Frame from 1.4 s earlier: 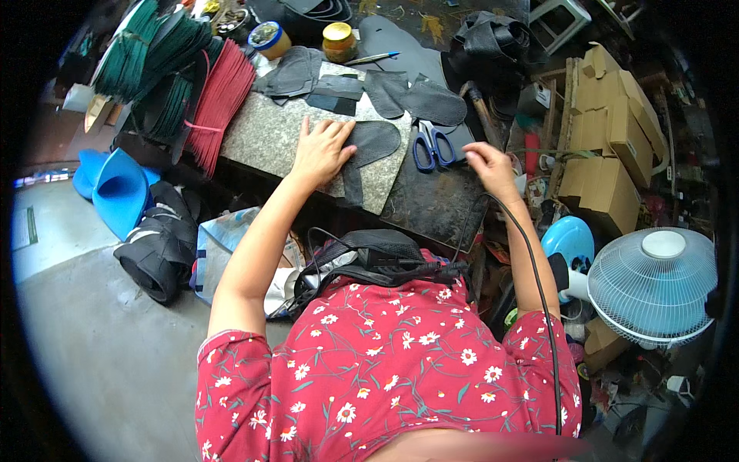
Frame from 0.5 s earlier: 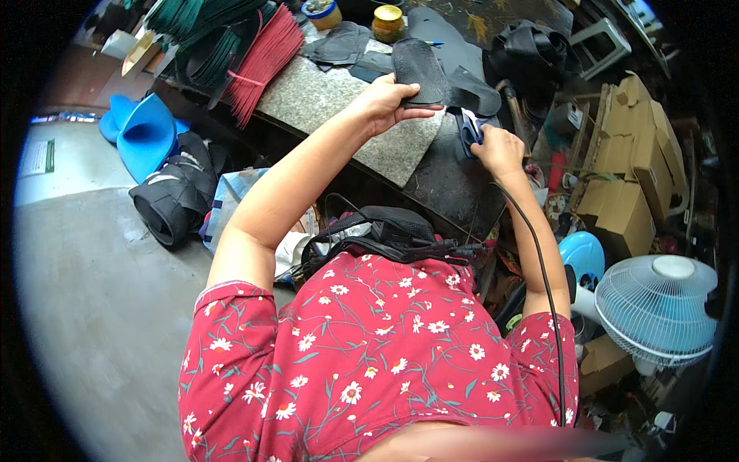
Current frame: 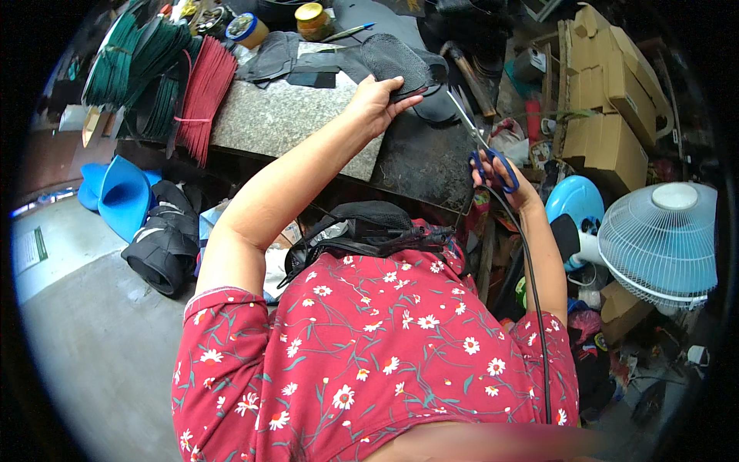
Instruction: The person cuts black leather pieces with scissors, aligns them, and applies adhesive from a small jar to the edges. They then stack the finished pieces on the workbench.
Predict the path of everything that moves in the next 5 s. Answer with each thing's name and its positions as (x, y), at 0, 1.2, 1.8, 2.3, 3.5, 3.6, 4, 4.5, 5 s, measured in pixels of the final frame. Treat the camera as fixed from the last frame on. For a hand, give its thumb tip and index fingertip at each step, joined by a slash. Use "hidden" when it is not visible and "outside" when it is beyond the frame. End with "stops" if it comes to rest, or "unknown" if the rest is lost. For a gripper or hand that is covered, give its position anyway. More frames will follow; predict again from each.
blue-handled scissors: (483, 148) (450, 149) (409, 145) stops
wooden-handled hammer: (466, 73) (466, 73) (464, 67) (477, 66) (400, 117) (393, 119) (362, 126) (379, 132) (377, 124)
rounded black leather piece: (396, 66) (358, 109) (324, 124) (324, 121) (341, 116) (339, 116) (331, 121) stops
left hand: (401, 75)/(396, 71) (345, 120)/(340, 98) (309, 118)/(298, 106) (309, 114)/(297, 108) (335, 123)/(342, 105) (336, 131)/(340, 111) (309, 122)/(318, 102) (334, 126)/(308, 110) (337, 126)/(317, 107)
right hand: (493, 158)/(477, 162) (461, 160)/(464, 143) (473, 88)/(478, 72) (473, 73)/(486, 71) (413, 127)/(408, 119) (409, 129)/(408, 115) (380, 134)/(377, 117) (392, 136)/(390, 119) (391, 135)/(390, 116)

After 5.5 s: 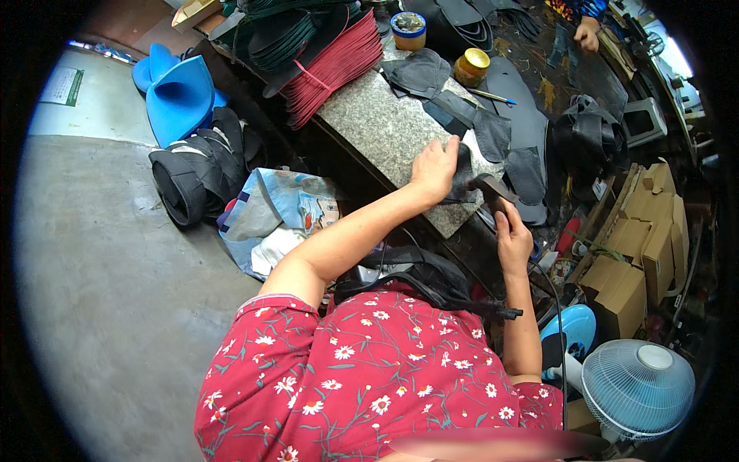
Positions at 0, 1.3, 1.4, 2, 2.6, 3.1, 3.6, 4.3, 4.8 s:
wooden-handled hammer: (494, 199) (513, 188) (508, 186) (485, 167) (485, 176) (486, 182) (507, 190) (484, 175) (487, 179)
rounded black leather piece: (460, 173) (397, 135) (397, 135) (397, 135) (397, 135) (397, 135) (397, 135) (397, 135) hidden
rounded black leather piece: (418, 72) (454, 170) (455, 172) (448, 171) (449, 173) (425, 152) (399, 133) stops
rounded black leather piece: hidden (417, 78) (417, 78) (417, 78) (417, 78) (417, 78) (424, 74) (448, 172) (447, 174)
left hand: (443, 172)/(452, 137) (448, 165)/(439, 156) (442, 167)/(432, 158) (432, 161)/(426, 149) (434, 162)/(426, 152) (418, 139)/(414, 128) (403, 58)/(398, 43) (437, 164)/(433, 149) (438, 163)/(433, 146)
right hand: (498, 211)/(502, 200) (517, 209)/(519, 196) (506, 204)/(510, 190) (489, 182)/(494, 168) (487, 187)/(494, 175) (491, 195)/(493, 180) (509, 205)/(512, 193) (490, 186)/(495, 172) (487, 194)/(493, 179)

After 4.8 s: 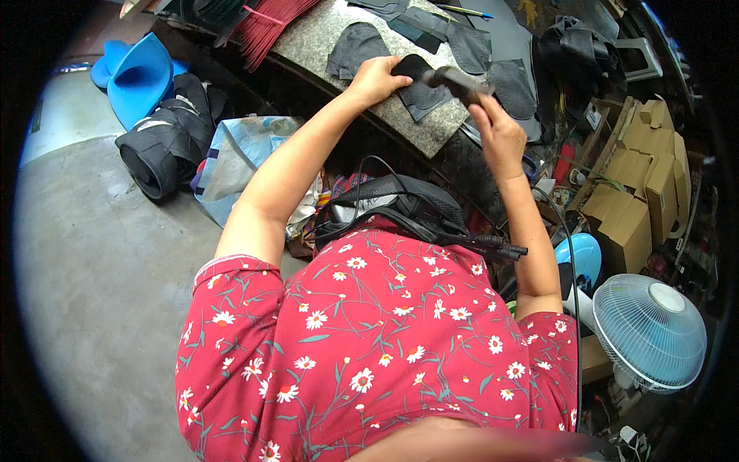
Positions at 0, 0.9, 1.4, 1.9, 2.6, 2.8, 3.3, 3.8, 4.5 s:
wooden-handled hammer: (468, 91) (468, 90) (490, 109) (508, 102) (434, 114) (437, 119) (467, 116) (489, 118) (515, 99)
rounded black leather piece: (420, 88) (426, 86) (372, 50) (372, 50) (372, 50) (372, 50) (372, 50) hidden hidden
rounded black leather piece: outside outside outside (403, 2) (425, 88) (428, 88) (424, 92) (371, 40) (371, 40)
rounded black leather piece: hidden hidden hidden hidden hidden hidden outside outside (424, 83)
left hand: (411, 82)/(404, 66) (417, 80)/(418, 66) outside (394, 1)/outside (408, 84)/(399, 81) (409, 83)/(398, 79) (415, 84)/(414, 73) (376, 1)/outside (413, 84)/(409, 71)
right hand: (469, 107)/(475, 91) (477, 109)/(483, 97) (496, 124)/(501, 115) (511, 119)/(513, 106) (441, 124)/(441, 106) (449, 137)/(449, 117) (475, 129)/(481, 117) (494, 132)/(499, 122) (517, 116)/(520, 102)

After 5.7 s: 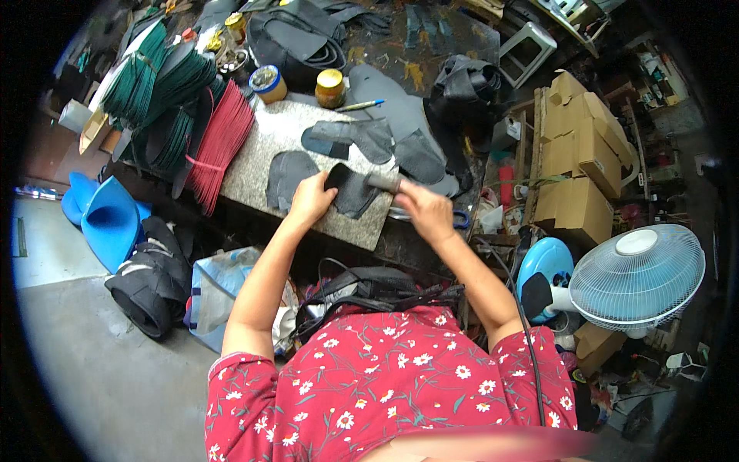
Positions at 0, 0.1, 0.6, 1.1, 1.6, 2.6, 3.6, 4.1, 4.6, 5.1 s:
wooden-handled hammer: (389, 185) (372, 213) (383, 210) (384, 191) (406, 180) (418, 185) (406, 186) (397, 188) (394, 190) (372, 205)
rounded black leather piece: (351, 191) (351, 190) (353, 189) (351, 195) (307, 196) (294, 193) stops
rounded black leather piece: (373, 140) (373, 140) (373, 140) (373, 140) (373, 140) (373, 140) (363, 185) (359, 185) stops
rectangular black leather strip: (334, 131) (334, 131) (334, 131) (334, 131) (334, 131) (293, 128) hidden hidden hidden hidden
left hand: (334, 190)/(327, 178) (334, 190)/(327, 178) (340, 193)/(336, 172) (338, 197)/(332, 174) (305, 179)/(303, 166) (338, 122)/(332, 101) (358, 185)/(343, 176) (348, 190)/(336, 184) (327, 176)/(325, 171) (325, 197)/(333, 189)
right hand: (397, 201)/(399, 185) (385, 225)/(384, 207) (395, 217)/(395, 200) (397, 205)/(400, 190) (418, 191)/(421, 178) (425, 199)/(430, 189) (412, 198)/(416, 183) (407, 198)/(410, 182) (405, 198)/(406, 186) (386, 213)/(385, 197)

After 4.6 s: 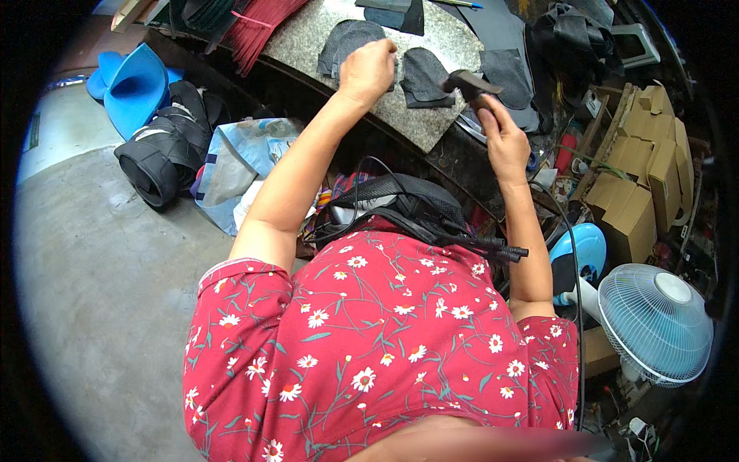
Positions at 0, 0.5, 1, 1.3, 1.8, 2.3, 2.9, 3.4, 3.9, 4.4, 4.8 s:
wooden-handled hammer: (477, 95) (446, 100) (479, 54) (476, 52) (455, 102) (485, 55) stops
rounded black leather piece: (426, 79) (426, 79) (426, 79) (426, 79) (426, 79) (426, 79) (431, 82) (428, 74) (446, 102) (430, 95) (439, 111)
left hand: (397, 57)/(396, 52) (389, 78)/(401, 72) (403, 84)/(408, 78) (409, 69)/(406, 54) (389, 54)/(392, 45) (410, 80)/(398, 65) (415, 74)/(410, 58) (410, 59)/(410, 50) (438, 89)/(433, 45) (438, 90)/(440, 77) (450, 108)/(452, 97)
right hand: (481, 111)/(484, 99) (454, 118)/(458, 101) (488, 77)/(488, 53) (481, 75)/(486, 56) (460, 119)/(465, 100) (488, 77)/(491, 57) (467, 90)/(465, 78) (460, 96)/(456, 98) (466, 104)/(471, 91) (520, 157)/(520, 142) (476, 106)/(468, 110)

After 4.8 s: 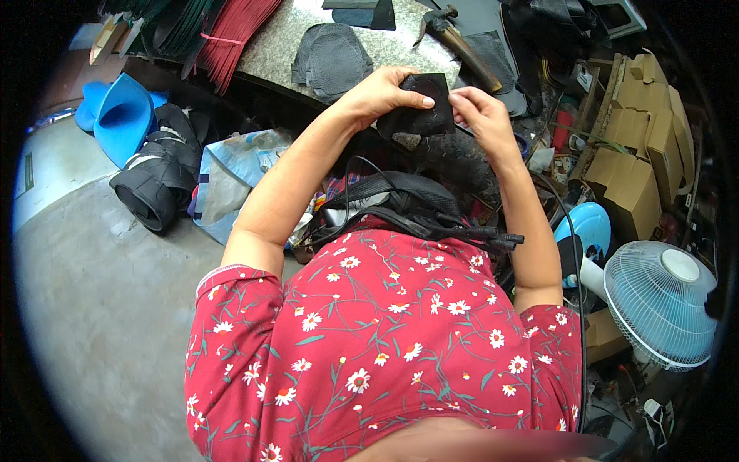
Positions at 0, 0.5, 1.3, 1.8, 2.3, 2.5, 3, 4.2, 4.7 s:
adhesive jar with blue lid: hidden hidden outside outside (407, 31) (409, 40) (391, 17) (391, 21) (381, 21)
rounded black leather piece: (418, 107) (412, 96) (401, 81) (394, 84) (394, 84) (394, 84) (394, 84) (394, 84) (415, 85)
left hand: (430, 103)/(432, 90) (427, 91)/(431, 79) (417, 57)/(416, 36) outside (402, 36)/outside (423, 41)/(412, 8) (406, 12)/outside (394, 15)/outside (427, 82)/(409, 77)
right hand: (457, 96)/(450, 102) (436, 82)/(429, 91) (447, 96)/(453, 79) (443, 102)/(446, 86) (400, 67)/(424, 9) (390, 72)/(413, 26) (381, 50)/(407, 6) (453, 47)/(438, 41) (453, 86)/(446, 65)

